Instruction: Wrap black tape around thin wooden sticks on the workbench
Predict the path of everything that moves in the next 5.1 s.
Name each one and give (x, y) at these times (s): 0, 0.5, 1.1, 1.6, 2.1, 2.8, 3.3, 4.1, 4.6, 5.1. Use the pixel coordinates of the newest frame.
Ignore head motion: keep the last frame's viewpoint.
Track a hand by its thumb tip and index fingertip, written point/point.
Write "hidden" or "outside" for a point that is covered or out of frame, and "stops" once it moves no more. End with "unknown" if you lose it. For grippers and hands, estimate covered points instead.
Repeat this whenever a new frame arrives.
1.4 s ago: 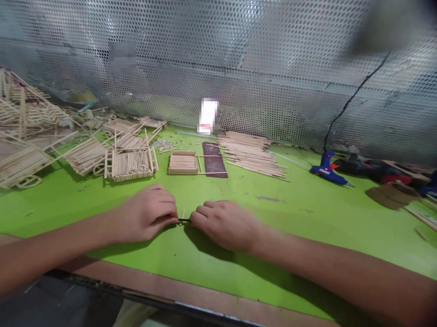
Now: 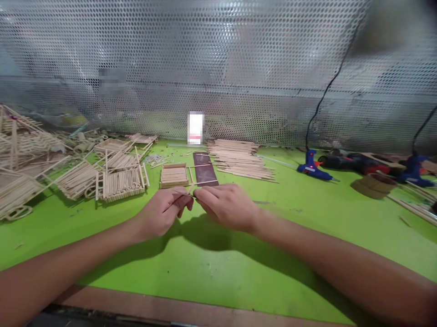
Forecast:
red-handled utility knife: (194, 194) (194, 194) (210, 170) (226, 195) stops
short thin wooden stick: (178, 200) (169, 203) (188, 199) (193, 217) (196, 216) hidden hidden hidden hidden (200, 216)
left hand: (191, 196)/(186, 213) (192, 194)/(186, 211) (188, 200)/(188, 204) (192, 218)/(184, 221) (191, 220)/(195, 216) (193, 218)/(197, 223) (194, 219)/(200, 217) (195, 221)/(199, 220) (195, 222)/(202, 214) (198, 217)/(192, 223)
right hand: (199, 200)/(197, 200) (200, 200)/(194, 197) (212, 176)/(214, 178) (197, 214)/(201, 217) (198, 219)/(206, 221) (202, 215)/(206, 222) (199, 213)/(204, 218) (209, 209)/(205, 217) (201, 215)/(207, 218) (203, 217)/(209, 222)

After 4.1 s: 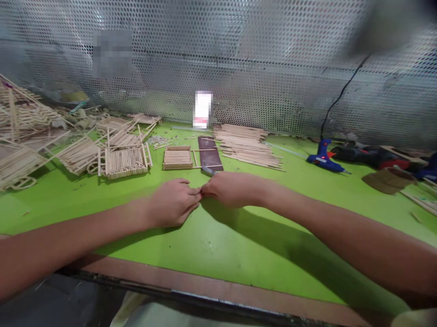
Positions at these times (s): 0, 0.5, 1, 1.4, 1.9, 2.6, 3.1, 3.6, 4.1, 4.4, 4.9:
left hand: (199, 202)/(202, 202) (198, 203)/(206, 196) (203, 198)/(195, 204) (199, 198)/(193, 203) (201, 198)/(193, 205) (197, 203)/(190, 205) (202, 204)/(198, 200) (200, 209)/(208, 205) (198, 210)/(209, 205) stops
right hand: (213, 192)/(208, 200) (205, 197)/(210, 201) (207, 199)/(212, 204) (205, 201)/(211, 206) (203, 199)/(211, 205) (204, 202)/(211, 208) (204, 198)/(212, 207) (208, 205)/(213, 207) (209, 203)/(213, 208) (210, 202)/(211, 207) (209, 198)/(209, 205)

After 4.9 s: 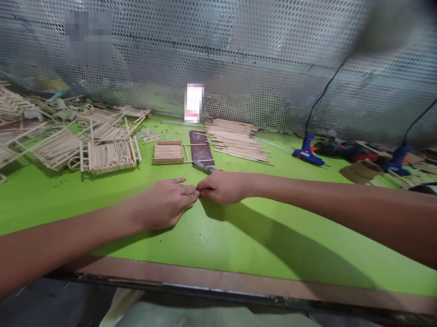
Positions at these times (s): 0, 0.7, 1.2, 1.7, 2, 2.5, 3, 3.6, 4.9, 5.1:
red-handled utility knife: (208, 170) (208, 170) (208, 170) (208, 170) (208, 170) (208, 170) (208, 170) (208, 170) (208, 189) (207, 193)
left hand: (188, 204)/(200, 200) (184, 179)/(187, 181) (123, 125)/(129, 127) (129, 131)/(132, 138) (139, 142)/(144, 144) (159, 159)/(160, 163) (168, 173)/(169, 176) (168, 174)/(168, 178) (169, 177)/(168, 182) (169, 177)/(167, 182)
right hand: (201, 193)/(201, 199) (202, 194)/(211, 200) (200, 191)/(210, 198) (200, 191)/(210, 198) (200, 190)/(211, 197) (200, 191)/(205, 194) (201, 191)/(200, 191) (206, 190)/(199, 194) (213, 188)/(217, 193) (211, 191)/(215, 195)

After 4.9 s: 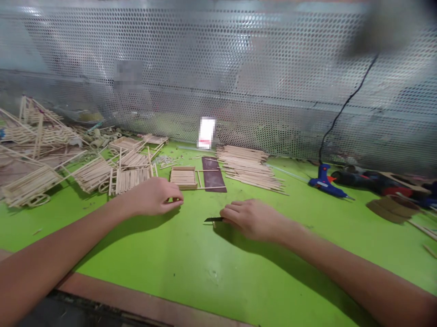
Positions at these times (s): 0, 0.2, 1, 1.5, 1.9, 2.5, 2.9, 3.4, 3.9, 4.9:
red-handled utility knife: (220, 219) (218, 223) (205, 219) (209, 222) (203, 222) (207, 221) (208, 222) stops
short thin wooden stick: (213, 224) (213, 224) hidden hidden hidden hidden (203, 225) stops
left hand: (182, 203)/(180, 208) (181, 204)/(179, 208) (208, 233)/(204, 221) (204, 223)/(201, 221) (205, 229)/(200, 223) (203, 225)/(202, 221) (202, 227)/(201, 223) (202, 228)/(201, 223) (204, 230)/(201, 223) (201, 224)/(193, 226)
right hand: (225, 218)/(229, 223) (223, 221)/(226, 225) (212, 228)/(212, 225) (215, 224)/(212, 223) (209, 228)/(208, 224) (215, 224)/(212, 224) (217, 225)/(214, 224) (216, 227)/(214, 225) (216, 231)/(215, 229) (220, 228)/(218, 229)

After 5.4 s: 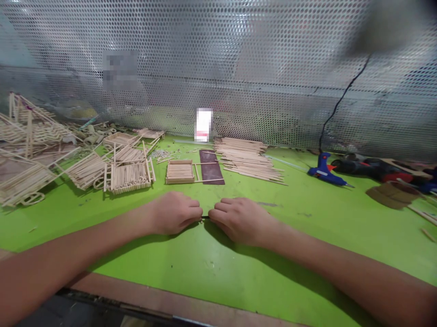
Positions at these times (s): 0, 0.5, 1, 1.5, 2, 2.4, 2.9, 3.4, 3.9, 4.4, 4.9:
left hand: (198, 218)/(191, 220) (200, 217)/(191, 220) (191, 216)/(183, 219) (192, 214)/(183, 216) (201, 226)/(199, 213) (201, 220)/(194, 215) (199, 219)/(194, 214) (200, 219)/(194, 215) (198, 219)/(195, 214) (200, 219)/(195, 214) (193, 222)/(197, 214)
right hand: (217, 220)/(217, 222) (216, 218)/(218, 221) (206, 218)/(208, 219) (213, 217)/(211, 217) (209, 219)/(208, 216) (208, 219)/(208, 216) (211, 218)/(211, 215) (229, 206)/(224, 222) (252, 178)/(250, 239) (210, 218)/(210, 208) (209, 218)/(212, 214)

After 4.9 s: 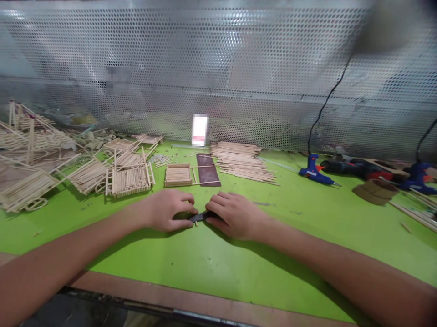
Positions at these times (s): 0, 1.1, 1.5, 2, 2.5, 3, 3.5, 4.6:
red-handled utility knife: (206, 215) (204, 220) (203, 221) (203, 224) (202, 223) (205, 222) (205, 221) (197, 222)
left hand: (191, 223)/(195, 215) (195, 228)/(197, 215) (197, 227)/(194, 221) (196, 228)/(194, 220) (190, 221)/(196, 216) (194, 221)/(186, 225) (193, 222)/(186, 226) (192, 227)/(194, 222)
right hand: (206, 218)/(209, 214) (210, 222)/(211, 221) (212, 223)/(211, 224) (211, 225)/(211, 226) (213, 226)/(210, 225) (216, 225)/(216, 226) (217, 224)/(217, 226) (205, 224)/(205, 225)

